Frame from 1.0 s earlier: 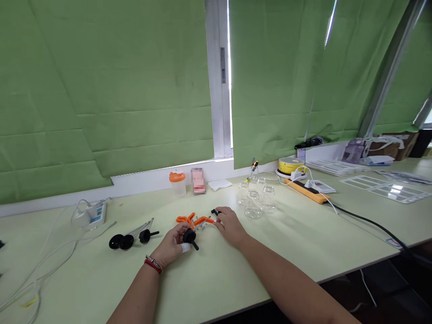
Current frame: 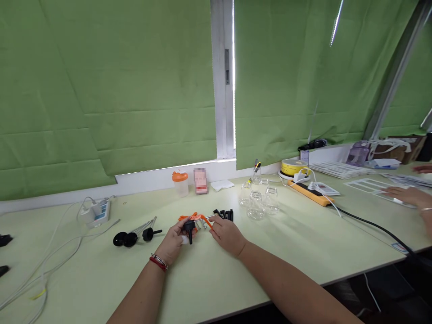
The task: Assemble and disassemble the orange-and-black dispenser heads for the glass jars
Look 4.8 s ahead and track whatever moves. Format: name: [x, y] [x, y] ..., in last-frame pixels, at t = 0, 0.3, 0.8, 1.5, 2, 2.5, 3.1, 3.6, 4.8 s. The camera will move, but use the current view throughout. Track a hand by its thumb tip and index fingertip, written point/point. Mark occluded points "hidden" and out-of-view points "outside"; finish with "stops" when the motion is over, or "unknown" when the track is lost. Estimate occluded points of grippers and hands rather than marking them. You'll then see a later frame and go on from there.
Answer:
black dispenser cap with tube: [189, 226] [188, 226] [189, 228] [191, 233] [177, 225] [177, 226] [177, 227] [177, 227] [195, 236]
orange lever: [205, 220] [203, 219] [201, 221] [197, 226] [185, 219] [185, 219] [185, 221] [186, 221] [201, 228]
left hand: [190, 237]/[193, 217] [193, 229]/[193, 216] [196, 231]/[195, 219] [189, 220]/[196, 220] [174, 218]/[178, 214] [174, 219]/[177, 216] [175, 219]/[178, 217] [175, 219]/[179, 217] [193, 225]/[197, 224]
right hand: [212, 229]/[211, 232] [212, 229]/[211, 231] [213, 229]/[213, 235] [212, 233]/[211, 238] [207, 236]/[203, 233] [208, 237]/[197, 231] [207, 240]/[196, 234] [208, 246]/[202, 247] unknown

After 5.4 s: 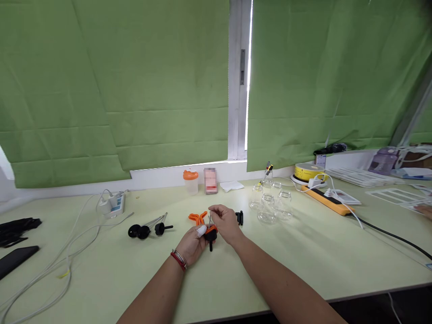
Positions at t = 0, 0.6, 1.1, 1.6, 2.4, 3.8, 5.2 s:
black dispenser cap with tube: [211, 236] [208, 238] [209, 234] [209, 239] [207, 239] [193, 227] [194, 227]
orange lever: [211, 229] [206, 231] [206, 230] [206, 234] [212, 229] [199, 226] [200, 223]
left hand: [209, 226]/[212, 227] [209, 228]/[210, 227] [207, 227]/[210, 223] [216, 237]/[218, 233] [214, 232]/[215, 231] [197, 217]/[199, 217] [205, 230]/[200, 220]
right hand: [211, 213]/[208, 210] [210, 228]/[203, 230] [210, 239]/[200, 231] [209, 244]/[202, 240] [229, 216]/[231, 216] [220, 228]/[219, 229] [217, 235]/[211, 235]

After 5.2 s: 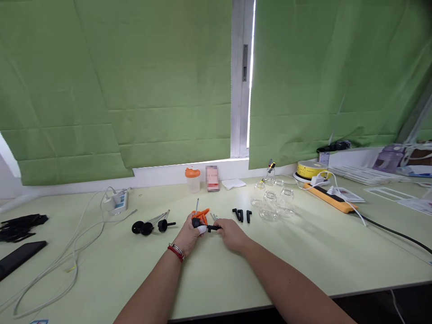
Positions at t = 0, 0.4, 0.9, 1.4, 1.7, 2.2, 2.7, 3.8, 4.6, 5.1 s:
black dispenser cap with tube: [196, 223] [195, 221] [202, 212] [205, 222] [206, 223] [209, 225] [203, 224] [208, 241] stops
orange lever: [202, 220] [202, 216] [200, 221] hidden hidden hidden hidden [196, 251] stops
black spout nozzle: [215, 228] [207, 231] [212, 233] [214, 236] [215, 236] [215, 237] hidden [204, 231] [208, 235] [208, 235]
left hand: [208, 227]/[202, 216] [199, 217]/[195, 208] [213, 229]/[201, 203] [217, 242]/[207, 205] [219, 243]/[208, 205] [218, 239]/[211, 206] [213, 230]/[205, 206] [206, 221]/[216, 224] [212, 226]/[215, 234] [213, 227]/[218, 230]
right hand: [219, 231]/[213, 231] [213, 237]/[202, 228] [209, 228]/[208, 232] [209, 228]/[209, 235] [210, 229]/[210, 235] [209, 228]/[211, 235] [225, 220]/[221, 218] [223, 222]/[221, 223] [212, 237]/[212, 233] [213, 238]/[211, 233]

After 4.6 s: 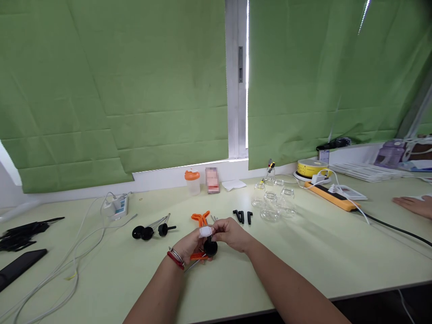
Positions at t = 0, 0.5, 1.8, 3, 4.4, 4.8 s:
left hand: [212, 229]/[216, 238] [213, 230]/[218, 233] [212, 229]/[220, 229] [212, 230]/[220, 234] [211, 228]/[216, 238] [210, 227]/[216, 240]

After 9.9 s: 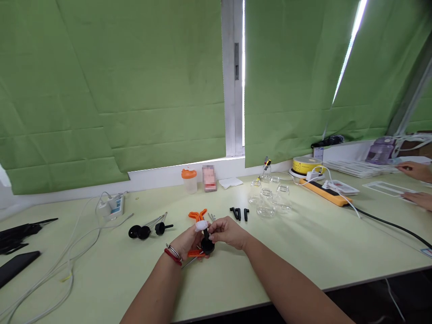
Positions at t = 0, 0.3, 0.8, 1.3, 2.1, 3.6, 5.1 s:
black dispenser cap with tube: [207, 246] [207, 246] [208, 245] [208, 245] [198, 217] [196, 212] [212, 201]
orange lever: [196, 254] [196, 254] [196, 254] [195, 254] [201, 226] [201, 215] [217, 199]
black spout nozzle: [206, 234] [206, 234] [206, 234] [205, 233] [181, 215] [211, 223] hidden
left hand: [208, 222]/[216, 230] [208, 222]/[216, 231] [208, 222]/[215, 233] [206, 219]/[214, 232] [176, 211]/[195, 207] [196, 218]/[190, 213] [168, 226]/[164, 224]
right hand: [211, 240]/[209, 235] [211, 238]/[209, 235] [211, 239]/[209, 235] [211, 239]/[209, 234] [209, 229]/[208, 224] [213, 227]/[211, 230] [204, 217]/[207, 220]

